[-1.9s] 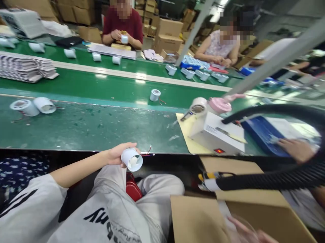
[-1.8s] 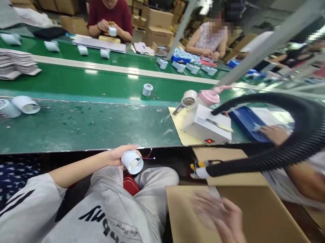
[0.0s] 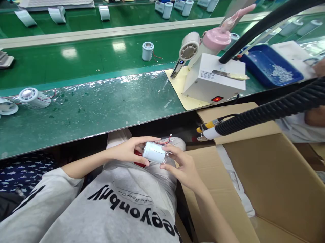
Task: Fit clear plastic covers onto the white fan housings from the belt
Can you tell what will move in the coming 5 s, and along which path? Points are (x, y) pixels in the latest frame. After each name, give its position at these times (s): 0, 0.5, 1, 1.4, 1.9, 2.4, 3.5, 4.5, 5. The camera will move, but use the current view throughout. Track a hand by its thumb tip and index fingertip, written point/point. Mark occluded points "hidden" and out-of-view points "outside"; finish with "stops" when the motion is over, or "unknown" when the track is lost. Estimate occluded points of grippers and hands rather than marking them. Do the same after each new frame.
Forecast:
white fan housing: (154, 153) (155, 156) (156, 159) (156, 160) (155, 160) (155, 161) (153, 162) (153, 166) (154, 166)
clear plastic cover: (159, 155) (162, 159) (162, 161) (163, 162) (167, 167) (163, 164) (160, 164) (159, 167) (160, 168)
left hand: (151, 167)/(161, 140) (150, 172)/(167, 143) (150, 174)/(166, 143) (149, 176)/(166, 144) (147, 176)/(165, 147) (146, 176)/(165, 147) (146, 174)/(165, 149) (144, 181)/(165, 152) (144, 182)/(165, 152)
right hand: (159, 165)/(160, 150) (160, 170)/(163, 152) (167, 169)/(164, 151) (167, 170)/(164, 152) (162, 177)/(167, 155) (168, 170)/(164, 153) (161, 173)/(161, 153) (167, 167)/(162, 158) (168, 156)/(158, 162)

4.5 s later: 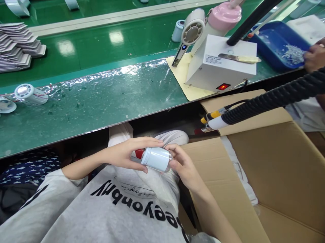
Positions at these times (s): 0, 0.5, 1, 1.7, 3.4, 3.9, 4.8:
white fan housing: (155, 159) (156, 160) (156, 158) (156, 156) (146, 17) stops
white fan housing: (31, 94) (31, 94) (31, 94) (31, 94) (31, 94) (28, 103) (140, 132)
clear plastic cover: (161, 160) (162, 161) (162, 160) (160, 158) (146, 20) stops
left hand: (146, 174)/(167, 144) (146, 175)/(167, 144) (150, 172)/(165, 148) (148, 171)/(163, 139) (105, 71)/(99, 59) (49, 108)/(42, 98) (149, 120)/(149, 127)
right hand: (169, 160)/(164, 151) (170, 149)/(160, 155) (172, 145)/(157, 170) (160, 169)/(159, 150) unknown

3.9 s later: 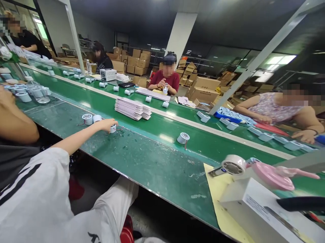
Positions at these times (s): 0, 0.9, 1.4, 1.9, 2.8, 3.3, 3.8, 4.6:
white fan housing: (112, 128) (159, 211) (153, 216) (157, 223) (163, 235) (162, 241) (161, 242) outside
clear plastic cover: hidden outside outside (164, 238) outside outside outside outside
left hand: (115, 133)/(117, 127) (169, 206)/(163, 211) (162, 218)/(157, 221) (154, 242)/(162, 227) outside/(173, 235) outside outside outside

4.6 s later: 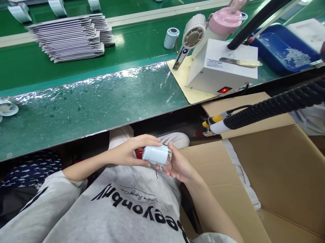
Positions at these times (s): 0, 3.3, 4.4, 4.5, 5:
white fan housing: (155, 155) (151, 33) stops
white fan housing: (8, 108) (102, 116) (153, 144) (153, 143) (155, 148)
clear plastic cover: (162, 157) (151, 36) stops
clear plastic cover: hidden (182, 156) (160, 145) (161, 144) (162, 149)
left hand: (151, 167)/(166, 145) (111, 104)/(117, 114) (154, 158)/(163, 136) (155, 155)/(160, 133) (155, 164)/(165, 135)
right hand: (167, 139)/(153, 158) (163, 156)/(155, 142) (166, 140)/(165, 150) (162, 147)/(161, 146) (161, 158)/(163, 144)

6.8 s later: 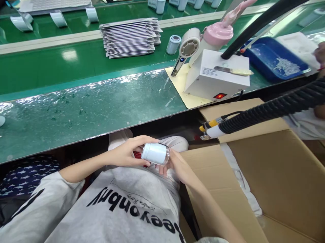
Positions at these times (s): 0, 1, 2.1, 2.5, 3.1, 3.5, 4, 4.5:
white fan housing: (154, 153) (155, 149) (151, 49) stops
white fan housing: hidden hidden (1, 117) (9, 117) (110, 124) (146, 146) (152, 148) (157, 146)
clear plastic cover: (160, 155) (159, 151) (150, 51) stops
clear plastic cover: hidden hidden hidden hidden hidden (160, 140) (159, 149) (164, 148)
left hand: (151, 166)/(161, 143) (151, 145)/(154, 135) (72, 101)/(67, 96) (21, 101)/(5, 113) (112, 109)/(121, 120) (150, 147)/(154, 142) (153, 161)/(160, 139) (154, 159)/(162, 132)
right hand: (165, 147)/(156, 155) (181, 152)/(172, 143) unknown

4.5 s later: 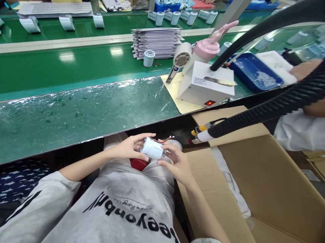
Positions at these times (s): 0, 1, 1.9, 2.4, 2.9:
white fan housing: (152, 148) (178, 154) (162, 160) (161, 161) (162, 164)
clear plastic cover: (159, 151) (179, 157) (168, 162) (167, 164) (167, 166)
left hand: (149, 162)/(157, 135) (168, 163)/(178, 143) (153, 175)/(171, 150) (153, 176)/(170, 152) (153, 177)/(172, 154)
right hand: (156, 161)/(160, 148) (174, 165)/(179, 155) (170, 169)/(168, 154) (175, 158)/(167, 158) (174, 151)/(158, 164)

